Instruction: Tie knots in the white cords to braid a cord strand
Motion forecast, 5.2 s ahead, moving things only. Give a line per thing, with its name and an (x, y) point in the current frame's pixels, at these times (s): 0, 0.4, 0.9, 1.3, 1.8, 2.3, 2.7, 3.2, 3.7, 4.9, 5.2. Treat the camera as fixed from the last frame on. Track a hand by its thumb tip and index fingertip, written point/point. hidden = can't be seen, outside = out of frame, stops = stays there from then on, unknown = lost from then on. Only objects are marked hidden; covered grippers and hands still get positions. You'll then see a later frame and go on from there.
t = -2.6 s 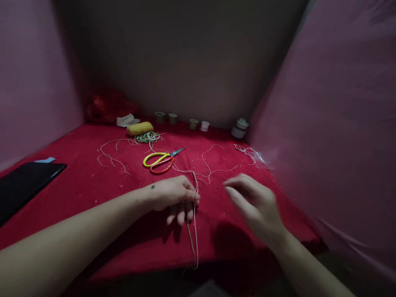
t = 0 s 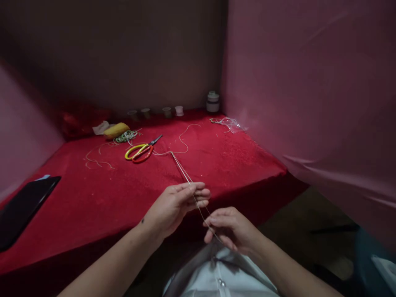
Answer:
bunch of white cords: (187, 178) (180, 173) (178, 166) (173, 163) (171, 158) (168, 161) (171, 156) (171, 155) (171, 157) (174, 163) (176, 164)
left hand: (197, 186)/(204, 185) (194, 235)/(193, 242) (173, 158)/(176, 160) (175, 156)/(172, 159) (170, 155)/(173, 156) (172, 154)/(172, 159) (173, 154)/(172, 157) (174, 153)/(170, 157) (174, 154)/(170, 158) (165, 153)/(167, 153) (165, 153)/(168, 154)
right hand: (211, 217)/(206, 226) (231, 212)/(226, 216) (179, 158)/(177, 157) (175, 155)/(176, 158) (174, 154)/(172, 154) (172, 156)/(172, 155) (175, 154)/(176, 154) (176, 153)/(176, 156) (175, 155)/(177, 158) (172, 152)/(171, 154) (172, 153)/(172, 154)

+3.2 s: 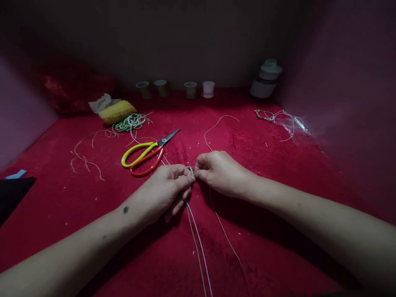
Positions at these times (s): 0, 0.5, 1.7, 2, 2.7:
bunch of white cords: (191, 178) (192, 179) (195, 189) (198, 190) (198, 197)
left hand: (198, 176)/(190, 187) (198, 179)/(190, 189) (182, 171)/(185, 169) (182, 171)/(187, 170) (183, 172)/(184, 176)
right hand: (199, 172)/(200, 179) (197, 174)/(199, 179) (194, 168)/(191, 169) (193, 169)/(192, 169) (193, 170)/(195, 170)

